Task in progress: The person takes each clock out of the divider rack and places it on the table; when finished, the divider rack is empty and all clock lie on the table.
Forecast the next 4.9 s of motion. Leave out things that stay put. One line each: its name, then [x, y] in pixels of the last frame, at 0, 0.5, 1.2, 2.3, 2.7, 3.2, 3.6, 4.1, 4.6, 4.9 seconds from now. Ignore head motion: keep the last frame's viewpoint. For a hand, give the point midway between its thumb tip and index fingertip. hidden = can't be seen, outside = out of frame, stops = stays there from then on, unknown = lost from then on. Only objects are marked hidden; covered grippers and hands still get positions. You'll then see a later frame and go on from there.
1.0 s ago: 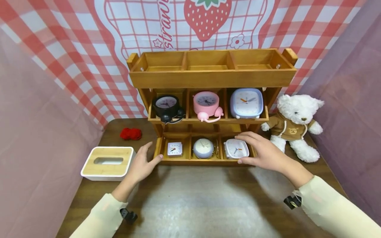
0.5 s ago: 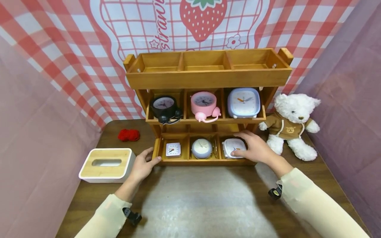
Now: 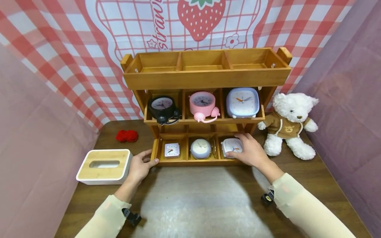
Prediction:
white rounded-square alarm clock: [232, 147] [231, 147] [229, 145] [222, 148] [191, 169] [169, 185] [166, 188] stops
right hand: [230, 144] [227, 148] [226, 143] [219, 148] [187, 169] [164, 186] [161, 189] [159, 192] [159, 190] [165, 181]

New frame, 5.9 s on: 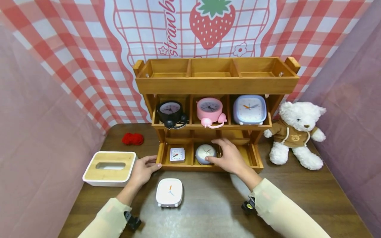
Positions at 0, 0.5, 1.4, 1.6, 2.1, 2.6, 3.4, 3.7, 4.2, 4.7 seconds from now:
round gray-blue clock with metal stand: [206, 154] [206, 154] [204, 154] [205, 154] [205, 154] [204, 154] [204, 153] [204, 152] [205, 166] [208, 192]
right hand: [208, 150] [206, 151] [202, 153] [202, 153] [202, 154] [201, 154] [200, 153] [202, 151] [202, 165] [203, 191]

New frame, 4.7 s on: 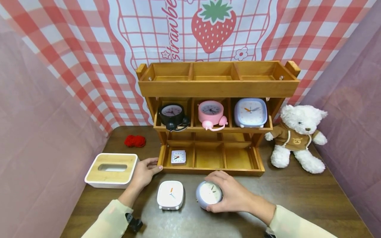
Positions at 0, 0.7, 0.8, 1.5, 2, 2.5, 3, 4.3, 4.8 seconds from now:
right hand: [204, 193] [203, 194] [202, 193] [201, 193] [202, 183] [192, 162] [183, 154] [179, 158] [180, 159]

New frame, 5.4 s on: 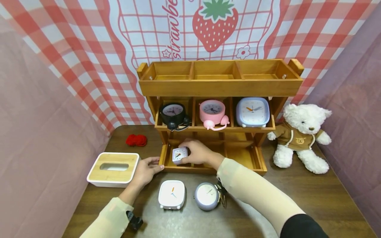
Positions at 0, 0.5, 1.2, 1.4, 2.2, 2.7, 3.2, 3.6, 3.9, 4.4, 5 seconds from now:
small square lavender clock: [180, 155] [190, 158] [222, 166] [235, 173] [250, 196] stops
right hand: [179, 156] [190, 156] [223, 165] [236, 173] [251, 196] [251, 198] [254, 195] [257, 181] [262, 160] [266, 135] [256, 119]

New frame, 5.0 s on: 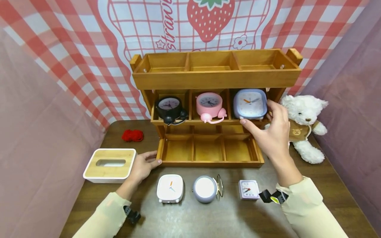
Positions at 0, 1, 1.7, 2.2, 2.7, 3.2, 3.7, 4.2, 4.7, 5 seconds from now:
large light-blue square alarm clock: [250, 104] [247, 103] [252, 101] [255, 107] [256, 115] [251, 123] [216, 158] [183, 203] [172, 223] [170, 224]
right hand: [254, 111] [247, 106] [253, 101] [258, 109] [259, 118] [255, 127] [222, 160] [188, 201] [176, 221] [173, 222]

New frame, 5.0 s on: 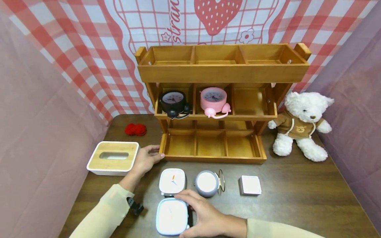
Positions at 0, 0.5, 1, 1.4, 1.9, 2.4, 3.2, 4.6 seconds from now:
pink twin-bell alarm clock: [214, 100] [214, 100] [214, 100] [214, 100] [214, 100] [214, 100] [214, 100] [214, 108]
right hand: [176, 215] [173, 216] [173, 217] [173, 217] [181, 204] [206, 163] [217, 113] [215, 115]

